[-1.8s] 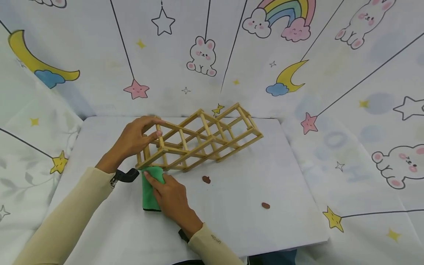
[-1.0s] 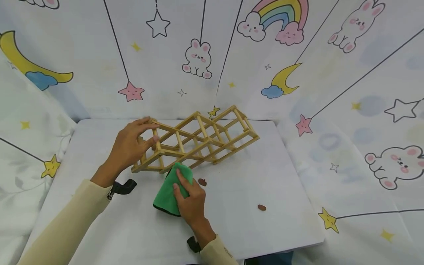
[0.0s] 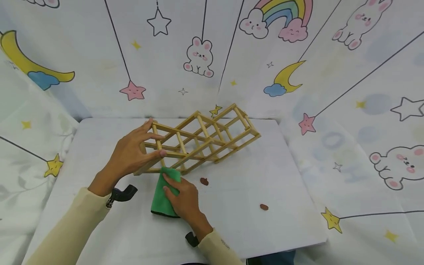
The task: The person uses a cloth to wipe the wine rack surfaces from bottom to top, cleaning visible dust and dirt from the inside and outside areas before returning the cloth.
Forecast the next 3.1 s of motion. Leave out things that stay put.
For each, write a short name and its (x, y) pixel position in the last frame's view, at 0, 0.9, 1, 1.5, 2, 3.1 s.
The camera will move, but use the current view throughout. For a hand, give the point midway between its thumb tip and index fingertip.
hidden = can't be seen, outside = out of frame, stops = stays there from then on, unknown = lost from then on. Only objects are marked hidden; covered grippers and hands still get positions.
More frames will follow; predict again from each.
green cleaning cloth: (165, 193) (166, 194) (161, 192) (180, 180) (188, 181) (185, 171)
right hand: (167, 177) (164, 182) (161, 181) (181, 171) (188, 168) (193, 159)

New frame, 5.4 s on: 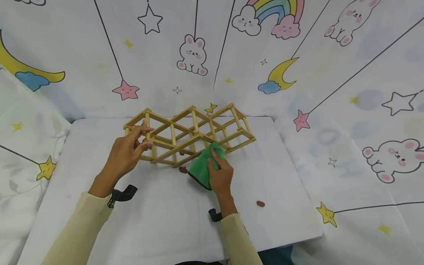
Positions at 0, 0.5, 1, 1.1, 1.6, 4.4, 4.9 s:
green cleaning cloth: (205, 166) (205, 167) (206, 168) (215, 163) (215, 163) (212, 172) (211, 172)

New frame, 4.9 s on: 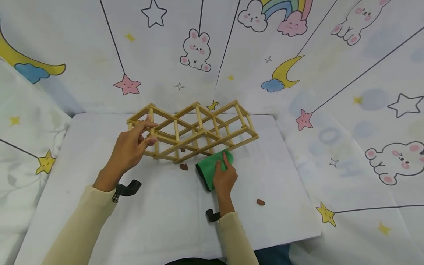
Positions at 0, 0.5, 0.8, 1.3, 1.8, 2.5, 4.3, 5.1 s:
green cleaning cloth: (212, 169) (207, 173) (204, 175) (200, 170) (199, 170) (195, 175) (175, 180) (244, 130)

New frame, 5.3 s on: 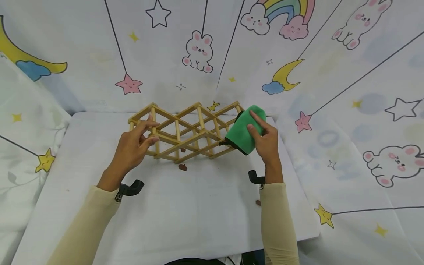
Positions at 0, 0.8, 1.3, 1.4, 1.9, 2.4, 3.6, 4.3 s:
green cleaning cloth: (245, 130) (241, 149) (237, 165) (239, 170) (284, 146) (256, 153) (246, 151) (253, 151)
wooden lattice wine rack: (195, 132) (189, 139) (183, 144) stops
left hand: (158, 131) (148, 126) (142, 126) (142, 125) (173, 141) (191, 146) stops
right hand: (252, 118) (248, 139) (243, 156) (246, 159) (294, 140) (260, 142) (254, 143) (256, 147)

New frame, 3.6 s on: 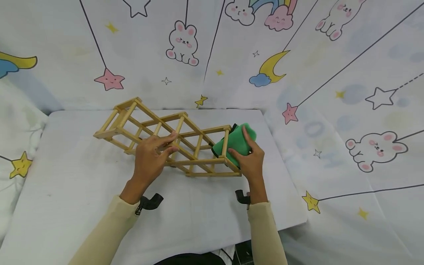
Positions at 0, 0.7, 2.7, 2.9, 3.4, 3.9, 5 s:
green cleaning cloth: (235, 145) (242, 145) hidden (256, 130) (216, 121) (210, 128) (209, 117)

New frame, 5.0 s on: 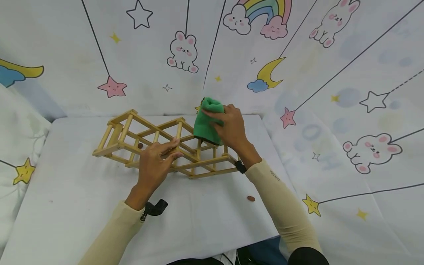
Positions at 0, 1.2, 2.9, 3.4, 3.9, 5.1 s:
green cleaning cloth: (209, 121) (197, 132) (200, 126) (199, 130) (199, 134) (227, 146)
right hand: (206, 123) (195, 126) (195, 124) unknown

